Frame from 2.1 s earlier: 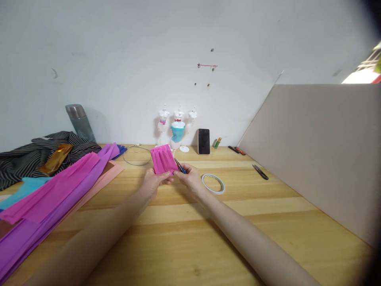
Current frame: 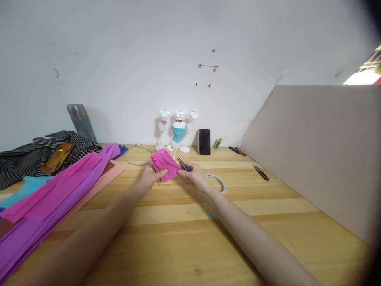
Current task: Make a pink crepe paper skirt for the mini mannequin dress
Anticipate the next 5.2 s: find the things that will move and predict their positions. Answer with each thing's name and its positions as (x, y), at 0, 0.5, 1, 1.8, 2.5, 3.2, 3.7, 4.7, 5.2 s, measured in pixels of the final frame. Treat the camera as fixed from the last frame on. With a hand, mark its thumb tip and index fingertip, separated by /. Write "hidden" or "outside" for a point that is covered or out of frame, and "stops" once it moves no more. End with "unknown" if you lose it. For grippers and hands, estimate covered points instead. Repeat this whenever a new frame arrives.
stack of pink crepe paper pieces: (166, 164) (165, 165) (167, 180) (163, 186) (161, 168) stops
blue thread snips: hidden (185, 164) (182, 170) (185, 170) (191, 167) (191, 170) stops
left hand: (171, 171)/(169, 165) (172, 167)/(167, 166) (166, 180)/(169, 161) (169, 183)/(168, 183) (163, 161)/(162, 161) (165, 164)/(159, 167) stops

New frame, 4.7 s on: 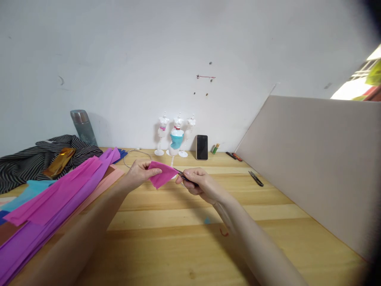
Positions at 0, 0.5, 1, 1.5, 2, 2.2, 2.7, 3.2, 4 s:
stack of pink crepe paper pieces: (162, 174) (162, 174) (164, 177) (165, 177) (165, 177) (166, 178) (164, 176) (165, 176) (170, 181)
left hand: (162, 171)/(161, 173) (162, 172)/(158, 174) (165, 174)/(165, 174) (166, 175)/(167, 175) (165, 174)/(165, 175) (165, 174)/(165, 175) (164, 173)/(162, 175) (165, 173)/(162, 175) (169, 178)/(169, 179)
right hand: (183, 171)/(179, 183) (182, 171)/(178, 182) (182, 171)/(183, 184) (181, 171)/(185, 184) (182, 171)/(183, 184) (182, 172)/(182, 184) (185, 170)/(183, 181) (188, 171)/(191, 180) (184, 172)/(190, 183)

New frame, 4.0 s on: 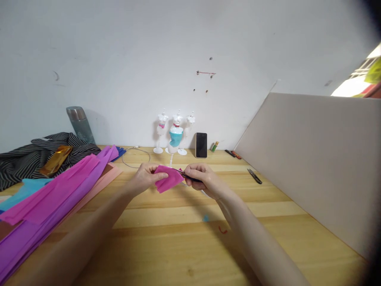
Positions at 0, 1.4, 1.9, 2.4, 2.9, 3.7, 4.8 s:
stack of pink crepe paper pieces: (168, 179) (170, 180) (169, 181) (168, 180) (169, 180) (175, 185) (174, 185)
left hand: (168, 176)/(168, 177) (170, 179)/(168, 181) (167, 177)/(169, 178) (167, 177)/(168, 177) (168, 178)/(168, 178) (173, 183)/(171, 185) (172, 182)/(167, 186)

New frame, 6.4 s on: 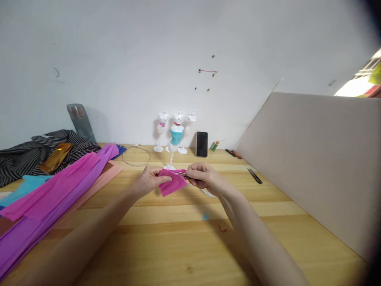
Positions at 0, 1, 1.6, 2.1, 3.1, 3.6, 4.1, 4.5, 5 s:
stack of pink crepe paper pieces: (172, 182) (176, 187) (175, 187) (176, 187) (163, 178) (144, 171) (131, 172) (121, 173) (112, 177)
blue thread snips: (189, 176) (184, 179) (181, 179) (181, 178) (179, 170) (169, 192) (169, 194) (170, 196) (172, 198)
left hand: (172, 179)/(167, 182) (174, 183)/(177, 184) (174, 183)/(177, 185) (174, 184)/(178, 184) (162, 169)/(167, 167) (148, 164)/(146, 168) unknown
right hand: (184, 171)/(193, 182) (180, 172)/(188, 183) (179, 173)/(188, 184) (178, 173)/(186, 183) (173, 176)/(180, 178) (168, 195)/(170, 197) (172, 198)/(173, 197) (173, 199)/(173, 199) (176, 202)/(177, 201)

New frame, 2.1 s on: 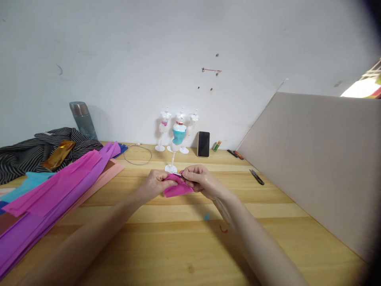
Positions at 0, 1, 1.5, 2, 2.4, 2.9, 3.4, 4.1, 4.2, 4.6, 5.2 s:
stack of pink crepe paper pieces: (178, 186) (165, 177) (145, 170) (132, 171) (122, 172) (114, 175) stops
single pink crepe paper sheet: hidden hidden hidden hidden hidden (126, 147) (159, 165) (170, 182) (169, 183) (169, 182) (169, 176)
blue thread snips: (183, 177) (181, 169) (170, 191) (171, 193) (172, 195) (174, 197) (184, 201) stops
left hand: (176, 184)/(180, 183) (164, 168)/(169, 166) (150, 163)/(148, 167) unknown
right hand: (181, 173)/(188, 182) (175, 175)/(182, 178) (169, 194)/(171, 196) (174, 197)/(174, 196) (174, 198)/(174, 198) (177, 201)/(178, 200) (168, 193)/(165, 184) (172, 175)/(173, 161) (172, 176)/(173, 161) (174, 174)/(174, 162) (176, 171)/(174, 165)

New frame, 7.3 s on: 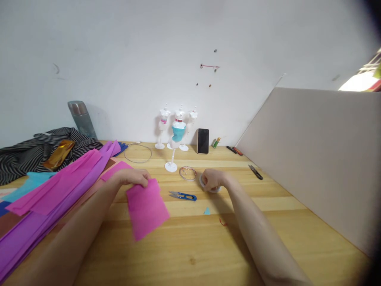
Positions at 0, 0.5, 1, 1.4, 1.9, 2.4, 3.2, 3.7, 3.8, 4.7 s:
white tape roll: (210, 183) (207, 174) (196, 173) (183, 174) (183, 167) (183, 170) (209, 151) (191, 165) (188, 164) (188, 168)
left hand: (144, 187)/(146, 189) (156, 175)/(158, 172) (177, 176)/(180, 169) (173, 169)/(175, 167) (171, 163)/(177, 161) (170, 165)/(170, 171) (201, 199)/(196, 207) (171, 154)/(171, 152) (172, 160)/(176, 153) (170, 164)/(167, 170)
right hand: (210, 190)/(211, 189) (213, 174)/(217, 171) (217, 176)/(214, 173) (197, 182)/(187, 180) (183, 175)/(184, 178) (181, 179)/(183, 183) (212, 161)/(207, 161) (194, 182)/(192, 185) (191, 181)/(189, 186) (198, 185)/(194, 186)

